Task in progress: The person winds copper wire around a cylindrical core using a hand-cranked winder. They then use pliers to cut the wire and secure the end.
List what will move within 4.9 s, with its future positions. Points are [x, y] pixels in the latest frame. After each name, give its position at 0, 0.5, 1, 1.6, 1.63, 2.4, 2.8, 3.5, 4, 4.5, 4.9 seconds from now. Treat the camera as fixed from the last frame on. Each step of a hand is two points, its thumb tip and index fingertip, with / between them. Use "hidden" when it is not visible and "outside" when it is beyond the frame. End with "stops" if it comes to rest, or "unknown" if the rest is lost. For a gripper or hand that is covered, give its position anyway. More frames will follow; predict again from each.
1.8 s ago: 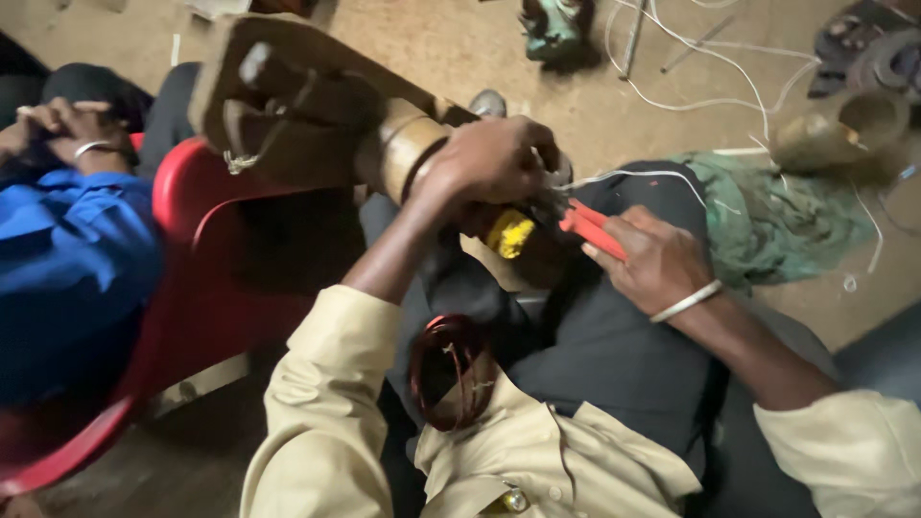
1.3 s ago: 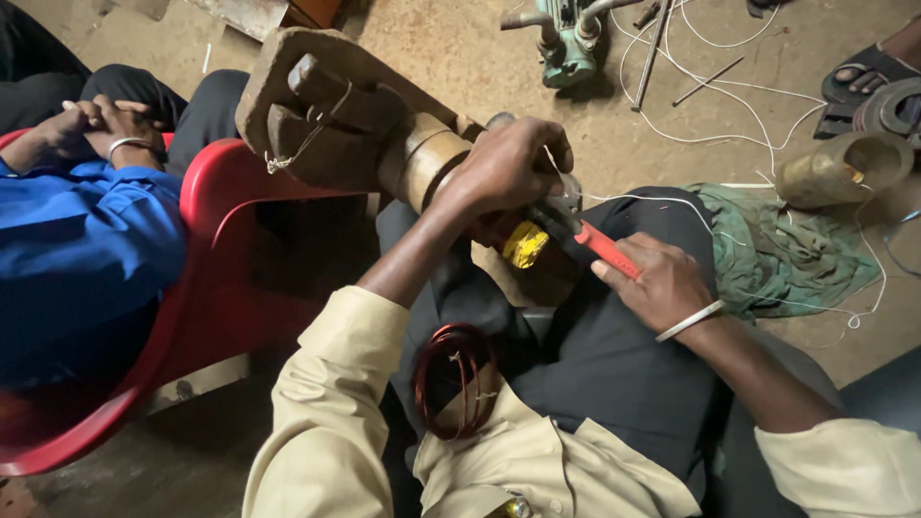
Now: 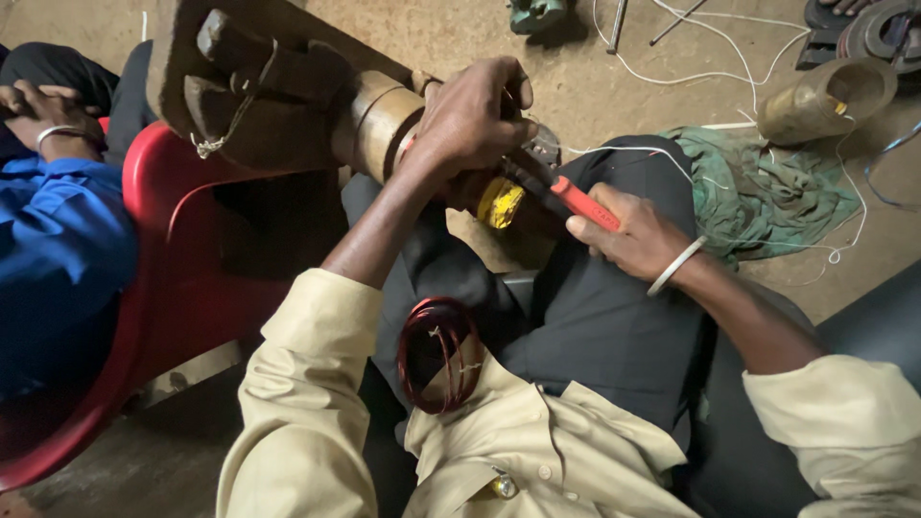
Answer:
red-handled pliers: [564, 190] [571, 190] [573, 183] [573, 188] [572, 187] [582, 174] [602, 152] [584, 174] [579, 181] [561, 192] [559, 191]
left hand: [530, 130]/[514, 101] [535, 134]/[526, 108] [536, 126]/[527, 100] [532, 126]/[516, 102] [532, 126]/[516, 101] [544, 123]/[531, 105] [574, 92]/[564, 80] [556, 116]/[558, 95] [553, 137]/[542, 110] [526, 125]/[532, 99] [531, 127]/[508, 110]
right hand: [574, 227]/[595, 226] [576, 219]/[597, 208] [583, 215]/[605, 215] [581, 222]/[595, 226] [580, 221]/[593, 225] [589, 203]/[617, 192] [609, 185]/[637, 170] [595, 205]/[610, 194] [588, 211]/[610, 202] [576, 225]/[592, 213] [573, 226]/[591, 213]

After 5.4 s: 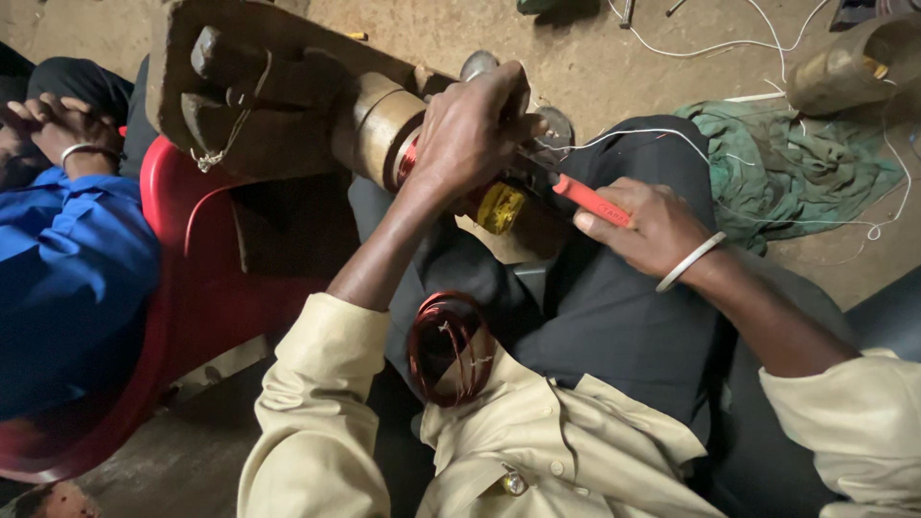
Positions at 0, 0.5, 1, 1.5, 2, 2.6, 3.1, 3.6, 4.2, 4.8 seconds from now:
red-handled pliers: [567, 187] [573, 180] [571, 181] [575, 181] [577, 181] [581, 173] [582, 179] [585, 167] [617, 157] [586, 177]
left hand: [541, 125]/[508, 108] [546, 117]/[507, 104] [546, 116]/[502, 104] [549, 116]/[507, 105] [553, 117]/[510, 104] [552, 113]/[513, 100] [550, 112]/[510, 96] [553, 112]/[510, 101] [562, 93]/[549, 75] [530, 121]/[504, 98]
right hand: [585, 224]/[600, 217] [589, 227]/[584, 205] [589, 223]/[586, 213] [593, 222]/[586, 205] [596, 222]/[593, 206] [598, 215]/[594, 204] [601, 220]/[599, 209] [603, 199]/[627, 180] [623, 196]/[658, 185] [605, 219]/[637, 221]

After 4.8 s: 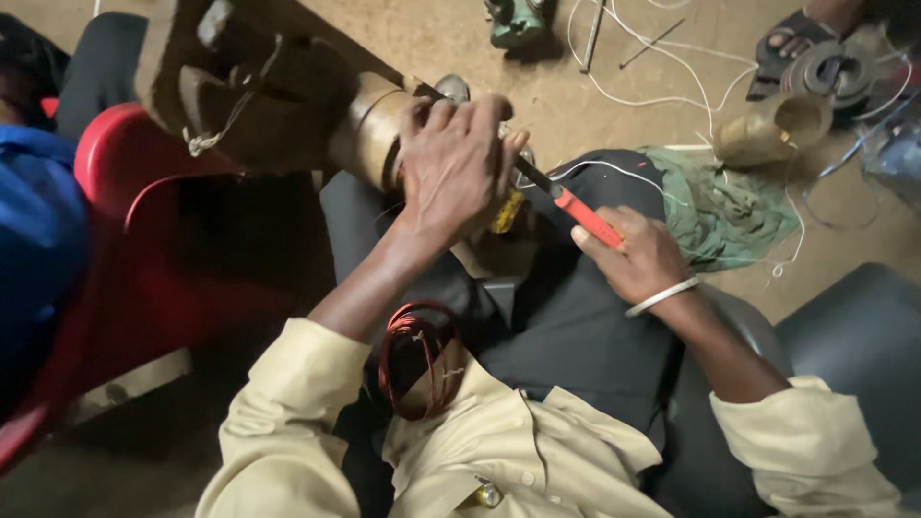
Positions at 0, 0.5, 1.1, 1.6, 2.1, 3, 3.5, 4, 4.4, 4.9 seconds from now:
red-handled pliers: [563, 199] [619, 169] [632, 190] [826, 347] [584, 269] [608, 261] [763, 180] [724, 137] [734, 173] [727, 184]
left hand: [525, 140]/[500, 117] [490, 231]/[501, 154] [482, 231]/[496, 165] [482, 237]/[495, 165] [487, 229]/[499, 173] [496, 223]/[506, 173] [530, 156]/[526, 141] [540, 143]/[532, 126] [554, 208]/[540, 167] [552, 136]/[563, 108]
right hand: [579, 238]/[605, 241] [631, 198]/[650, 192] [656, 233]/[637, 243] [886, 419]/[804, 378] [624, 320]/[589, 304] [643, 310]/[604, 286] [736, 200]/[713, 177] [710, 169]/[688, 169] [708, 186]/[686, 197] [706, 211]/[701, 218]

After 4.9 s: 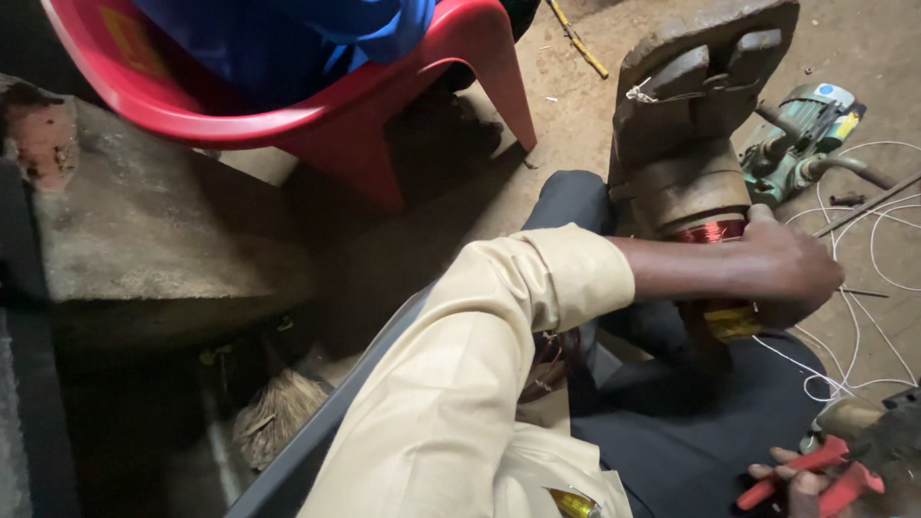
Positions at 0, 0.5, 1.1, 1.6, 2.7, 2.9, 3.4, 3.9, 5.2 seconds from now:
red-handled pliers: [843, 463] [815, 453] [777, 397] [768, 376] [766, 391] [758, 401] [766, 417] [758, 400] [775, 378]
white string: [803, 368] [800, 365] [823, 370] [825, 368] [833, 363] [836, 362] [857, 356] [843, 363] [845, 372]
left hand: [774, 309]/[798, 297] [804, 288]/[817, 280] [792, 299]/[802, 290] [803, 302]/[806, 287] [789, 289]/[794, 283] [795, 288]/[792, 283] [811, 293]/[811, 290] [825, 323]/[819, 300] [836, 325]/[831, 311]
right hand: [807, 467]/[790, 466] [773, 459]/[775, 447] [753, 436]/[765, 405] [750, 408]/[744, 402] [731, 414]/[765, 401] [727, 429]/[737, 451] [748, 449]/[735, 451] [741, 431]/[728, 404] [754, 402]/[774, 423]

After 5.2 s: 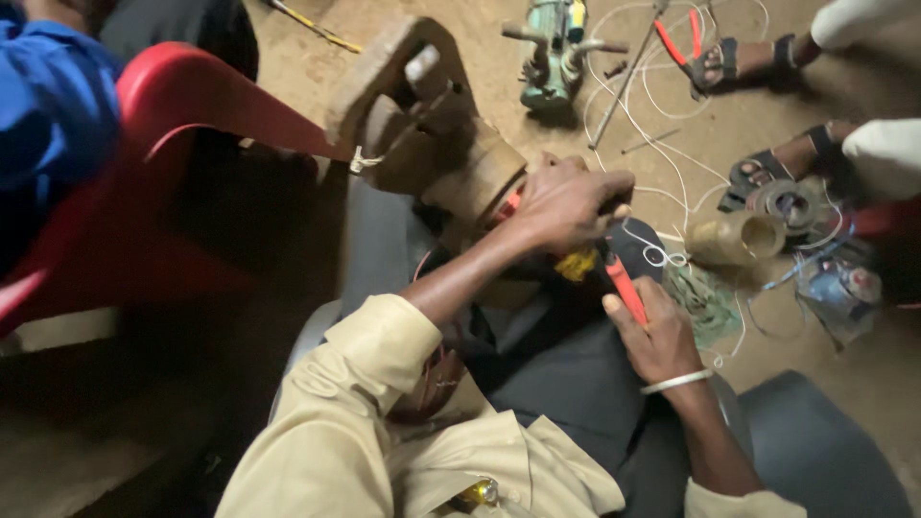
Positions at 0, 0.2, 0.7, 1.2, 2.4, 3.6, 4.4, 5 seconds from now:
red-handled pliers: [616, 270] [621, 271] [610, 267] [591, 276] [703, 304] [599, 250] [726, 360] [647, 230]
white string: [648, 245] [647, 242] [648, 239] [638, 241] [673, 224] [663, 222] [624, 215] [574, 193]
left hand: [625, 211]/[618, 201] [622, 214]/[624, 204] [618, 212]/[623, 194] [585, 188]/[593, 161] [531, 181]/[547, 145] [564, 211]/[586, 160] [577, 148]/[586, 156] [563, 153]/[573, 168]
right hand: [611, 299]/[634, 305] [611, 296]/[630, 297] [596, 294]/[614, 295] [579, 301]/[602, 301] [705, 336]/[684, 338] [632, 287]/[621, 315] [713, 362]/[720, 377] [588, 197]/[573, 198]

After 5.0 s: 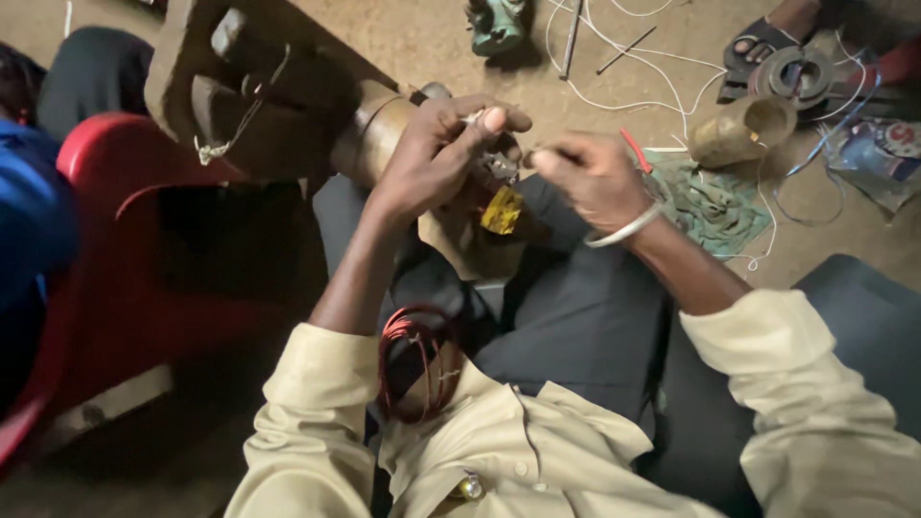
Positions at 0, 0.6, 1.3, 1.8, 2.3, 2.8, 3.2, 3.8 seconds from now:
white string: [530, 152] [555, 167] [660, 168] [597, 181] [605, 179] [599, 168] [611, 169] [637, 178]
left hand: [500, 118]/[519, 128] [525, 170]/[522, 126] [498, 149]/[499, 137] [430, 167]/[420, 140] [391, 169]/[401, 152] [398, 173]/[408, 150] [392, 192]/[410, 154] [405, 189]/[412, 160]
right hand: [546, 152]/[536, 155] [565, 176]/[558, 167] [675, 91]/[668, 97] [457, 164]/[452, 154] [442, 179]/[423, 162] [432, 185]/[415, 154] [436, 176]/[432, 165] [456, 146]/[427, 194]

